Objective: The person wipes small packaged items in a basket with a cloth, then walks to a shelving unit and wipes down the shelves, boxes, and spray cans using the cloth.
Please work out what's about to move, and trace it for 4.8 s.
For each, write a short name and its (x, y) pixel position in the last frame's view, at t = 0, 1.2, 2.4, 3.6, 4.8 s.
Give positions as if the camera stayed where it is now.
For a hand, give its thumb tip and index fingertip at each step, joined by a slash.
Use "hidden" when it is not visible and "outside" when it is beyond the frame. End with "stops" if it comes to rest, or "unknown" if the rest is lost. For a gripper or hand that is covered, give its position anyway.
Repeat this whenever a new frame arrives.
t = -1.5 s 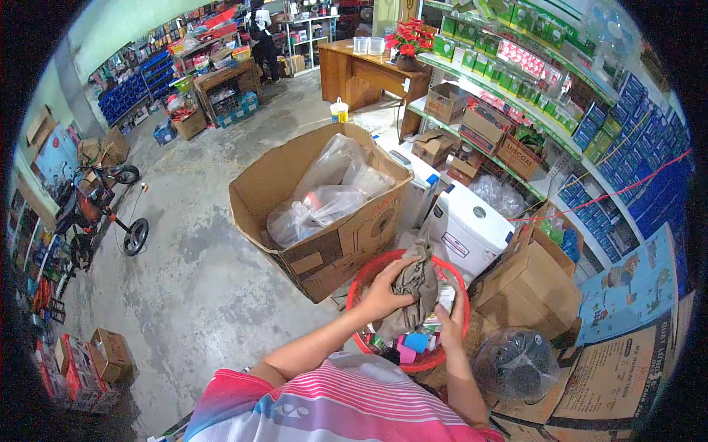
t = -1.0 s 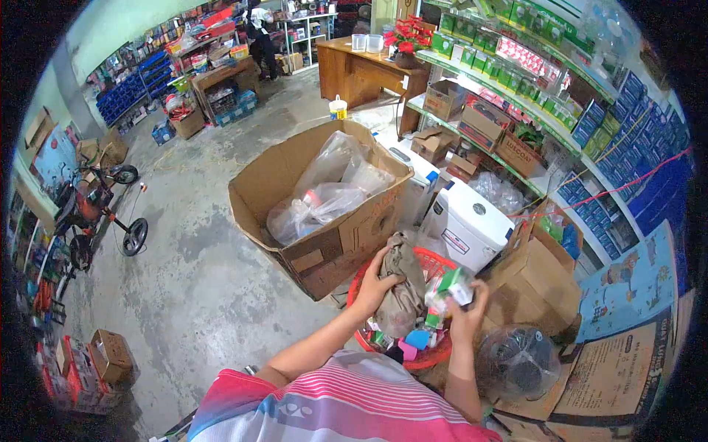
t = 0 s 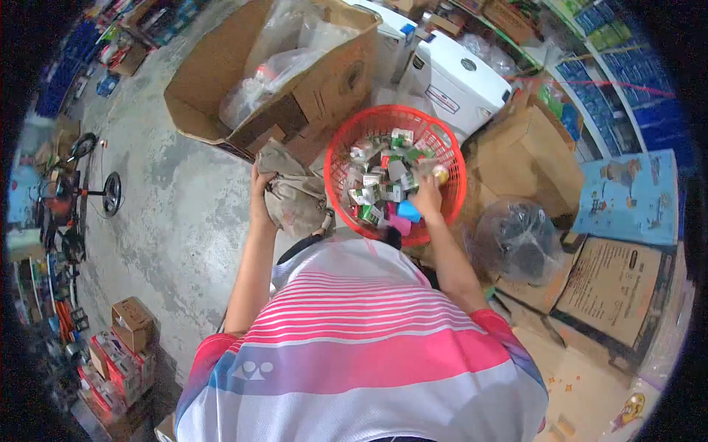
grey-brown cloth: (293, 193) (132, 234) (67, 243) (48, 272) (50, 308)
left hand: (270, 175)/(269, 157) (117, 235)/(109, 238) unknown
right hand: (411, 196)/(416, 170) (140, 224)/(141, 215) (64, 241)/(66, 239) (46, 271)/(47, 270) (49, 306)/(50, 306)

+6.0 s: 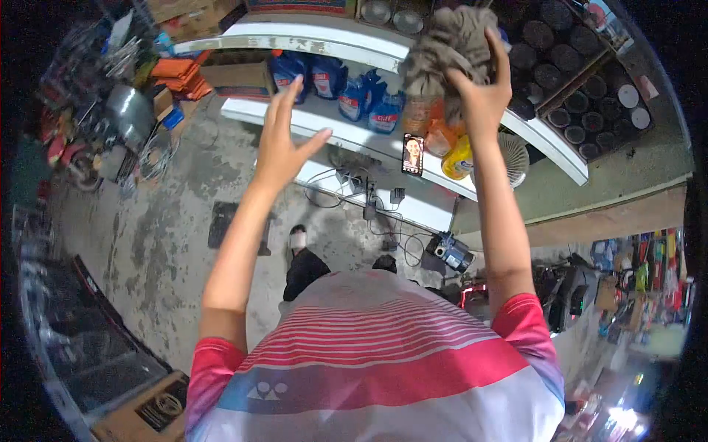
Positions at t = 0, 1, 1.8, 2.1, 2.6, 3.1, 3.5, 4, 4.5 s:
grey-brown cloth: (451, 53) (349, 34) (365, 32) (326, 34) (403, 33) (336, 25) (388, 33) (251, 16) (267, 9)
left hand: (329, 132)/(300, 79) (333, 16)/(335, 9) (364, 40)/(368, 20) (315, 30)/(313, 12) (403, 46)/(404, 31) (339, 14)/(335, 4) (392, 24)/(385, 20) (241, 8)/outside (253, 17)/(256, 8)
right hand: (448, 70)/(484, 34) (385, 165)/(397, 151) (362, 174)/(367, 160) (399, 77)/(402, 67) (430, 53)/(436, 53) (430, 52)/(435, 53) (362, 42)/(399, 19) (251, 31)/(267, 4) (262, 24)/(277, 8)

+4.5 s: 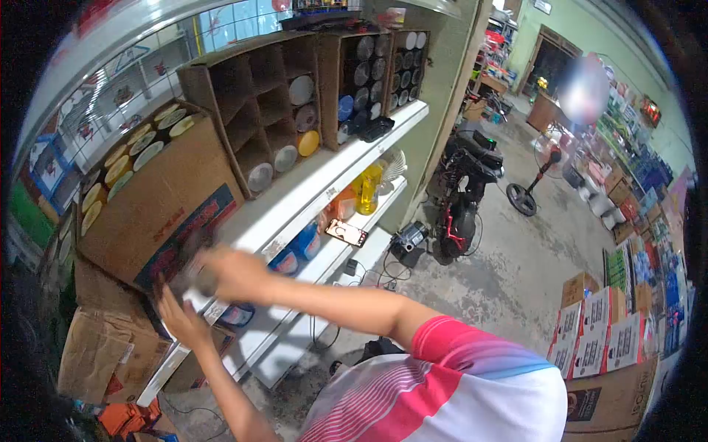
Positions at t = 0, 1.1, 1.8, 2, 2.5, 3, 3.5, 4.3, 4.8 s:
grey-brown cloth: (197, 271) (276, 199) (184, 297) (210, 298) (336, 176) (346, 173) (244, 298) (201, 354) (203, 343)
left hand: (186, 294)/(163, 285) (189, 305)/(161, 290) (191, 325)/(157, 299) (223, 322)/(181, 293) (216, 306)/(197, 293) (215, 306)/(197, 291) (277, 338)/(218, 317) (204, 356)/(178, 360) (218, 342)/(200, 342)
right hand: (216, 287)/(203, 260) (298, 212)/(289, 177) (202, 325)/(187, 296) (245, 318)/(221, 297) (344, 197)/(356, 170) (343, 195)/(365, 171) (272, 329)/(260, 287) (290, 272)/(283, 239) (297, 232)/(295, 207)

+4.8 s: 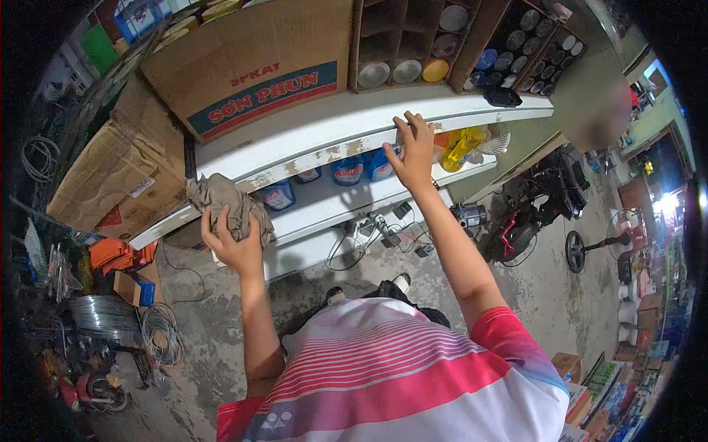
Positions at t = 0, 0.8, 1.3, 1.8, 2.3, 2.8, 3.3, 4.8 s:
grey-brown cloth: (230, 208) (264, 213) (297, 223) (309, 212) (322, 213) (313, 215) (333, 214) (453, 103)
left hand: (247, 214)/(227, 205) (284, 217)/(265, 207) (308, 231)/(300, 215) (324, 205)/(313, 191) (331, 214)/(326, 200) (323, 222)/(313, 206) (346, 219)/(327, 206) (311, 174)/(301, 152)
right hand: (387, 144)/(398, 120) (382, 144)/(397, 119) (379, 144)/(394, 119) (380, 147)/(396, 121) (379, 148)/(394, 122) (382, 148)/(391, 121) (403, 259)/(402, 246) (468, 124)/(468, 87)

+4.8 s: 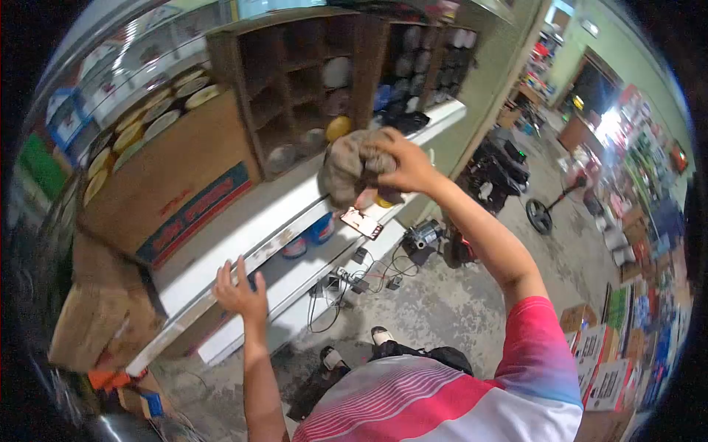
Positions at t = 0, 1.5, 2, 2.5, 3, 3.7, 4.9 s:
grey-brown cloth: (356, 166) (202, 252) (110, 244) (188, 150) (349, 245) (523, 255) (485, 168)
left hand: (256, 272)/(240, 257) (254, 293)/(240, 270) (251, 291)/(239, 264) (251, 289)/(239, 261) (327, 287)/(285, 250) (527, 263)/(523, 253) (500, 193)/(476, 155)
right hand: (377, 179)/(366, 143) (205, 261)/(198, 241) (135, 235)/(107, 231) (228, 154)/(197, 132) (382, 262)/(376, 220) (536, 274)/(525, 262) (488, 165)/(475, 174)

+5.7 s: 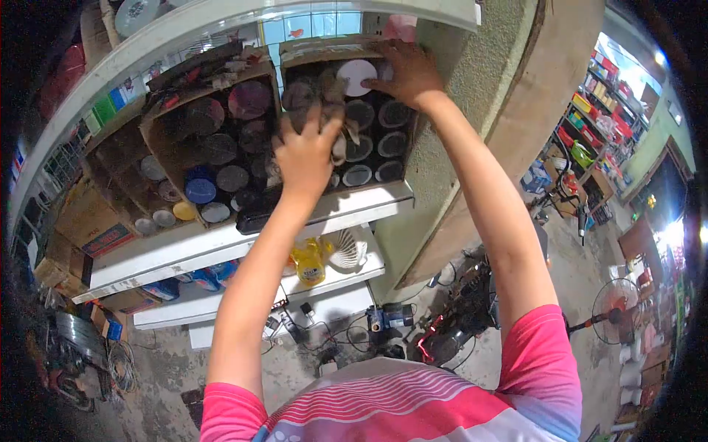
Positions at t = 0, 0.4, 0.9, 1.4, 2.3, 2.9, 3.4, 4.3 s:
grey-brown cloth: (315, 119) (330, 176) (385, 79) (389, 148) (399, 163) (378, 99) (372, 170) (342, 173)
left hand: (323, 149)/(339, 110) (338, 198)/(347, 186) (381, 115)/(401, 92) (380, 182)/(405, 151) (383, 201)/(405, 172) (366, 137)/(388, 112) (363, 209)/(381, 177) (342, 208)/(351, 181)
right hand: (368, 82)/(376, 45) (370, 79)/(376, 46) (421, 30)/(395, 33) (414, 34)/(392, 37) (404, 45)/(396, 39) (416, 40)/(395, 37) (401, 50)/(389, 42) (390, 69)/(393, 42)

